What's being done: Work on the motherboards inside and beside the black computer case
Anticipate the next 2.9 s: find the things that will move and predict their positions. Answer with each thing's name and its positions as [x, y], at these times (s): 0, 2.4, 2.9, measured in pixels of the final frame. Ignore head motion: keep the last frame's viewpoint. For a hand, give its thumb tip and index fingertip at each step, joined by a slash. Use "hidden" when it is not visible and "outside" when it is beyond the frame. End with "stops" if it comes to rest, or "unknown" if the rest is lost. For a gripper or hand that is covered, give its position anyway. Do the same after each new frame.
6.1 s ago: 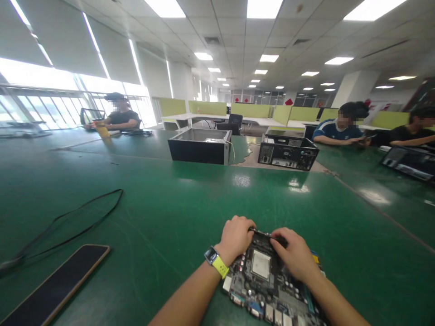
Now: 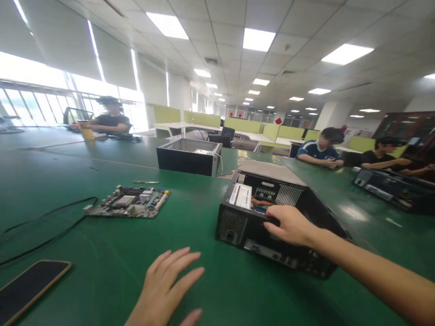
black computer case with blue fan: [279, 222] [265, 246] [265, 246]
right hand: [267, 221]/[271, 220] [267, 230]/[264, 226] [267, 230]/[263, 225]

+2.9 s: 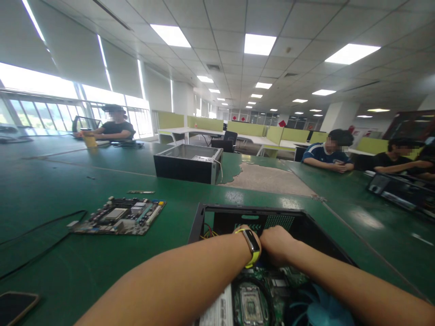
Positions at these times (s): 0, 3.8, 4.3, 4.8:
loose motherboard: [122, 216] [122, 216] [136, 215] [204, 276]
green RAM stick: [141, 192] [141, 192] [150, 193] [219, 243]

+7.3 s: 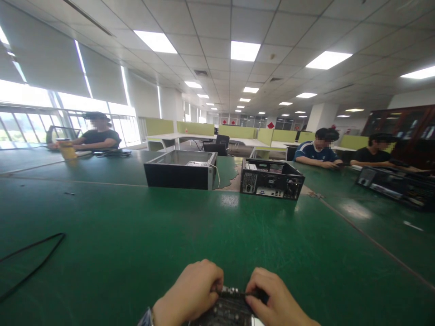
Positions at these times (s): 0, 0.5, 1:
left hand: [209, 295]/[217, 297] [208, 288]/[214, 291] [202, 286]/[209, 289]

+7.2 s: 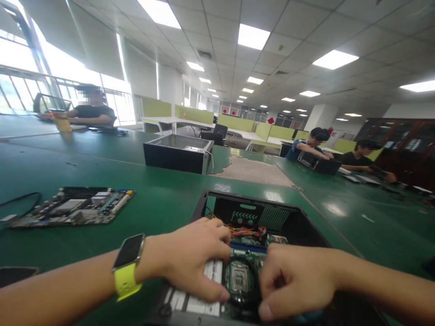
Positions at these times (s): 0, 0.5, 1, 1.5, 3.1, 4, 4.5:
black computer case with blue fan: [255, 267] [243, 272] stops
right hand: [270, 315]/[280, 315] [257, 251]/[253, 248] [258, 247]/[255, 243] [258, 248]/[255, 242] [260, 250]/[256, 244] [257, 247]/[256, 242] [257, 251]/[255, 243]

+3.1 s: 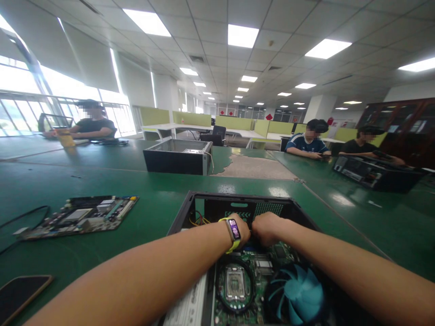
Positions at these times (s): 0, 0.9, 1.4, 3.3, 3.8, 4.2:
black computer case with blue fan: [250, 267] [250, 267] [250, 267] [276, 198] [277, 177] [277, 178]
right hand: [264, 243]/[261, 237] [261, 240]/[260, 236] [261, 244]/[259, 237] [280, 208]/[284, 208] [280, 176]/[288, 174] [280, 178]/[287, 174]

